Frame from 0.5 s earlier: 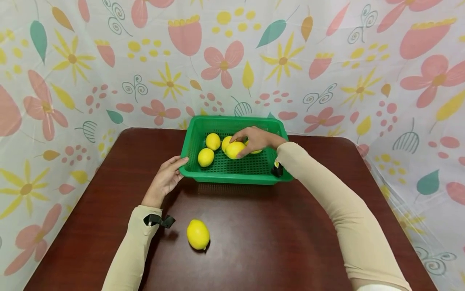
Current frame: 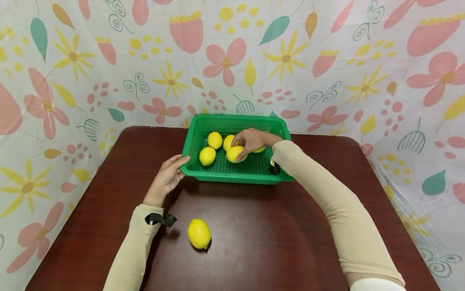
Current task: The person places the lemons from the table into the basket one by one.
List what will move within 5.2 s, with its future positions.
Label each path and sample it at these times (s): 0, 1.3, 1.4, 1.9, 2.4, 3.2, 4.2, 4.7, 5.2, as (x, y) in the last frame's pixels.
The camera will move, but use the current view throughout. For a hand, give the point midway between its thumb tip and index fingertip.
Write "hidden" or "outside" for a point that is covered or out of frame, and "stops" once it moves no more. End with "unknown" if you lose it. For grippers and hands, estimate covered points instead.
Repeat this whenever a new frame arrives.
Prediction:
yellow lemon: (199, 234) (199, 234) (199, 234) (199, 234) (199, 233) (203, 230) (229, 185) (241, 161) (248, 149)
right hand: (241, 152) (231, 190) (227, 201) (210, 225) (203, 235) (206, 231) (233, 185) (246, 161) (253, 149)

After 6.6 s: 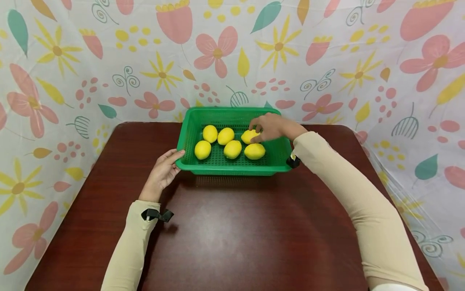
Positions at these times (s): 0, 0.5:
right hand: (257, 136) (267, 132)

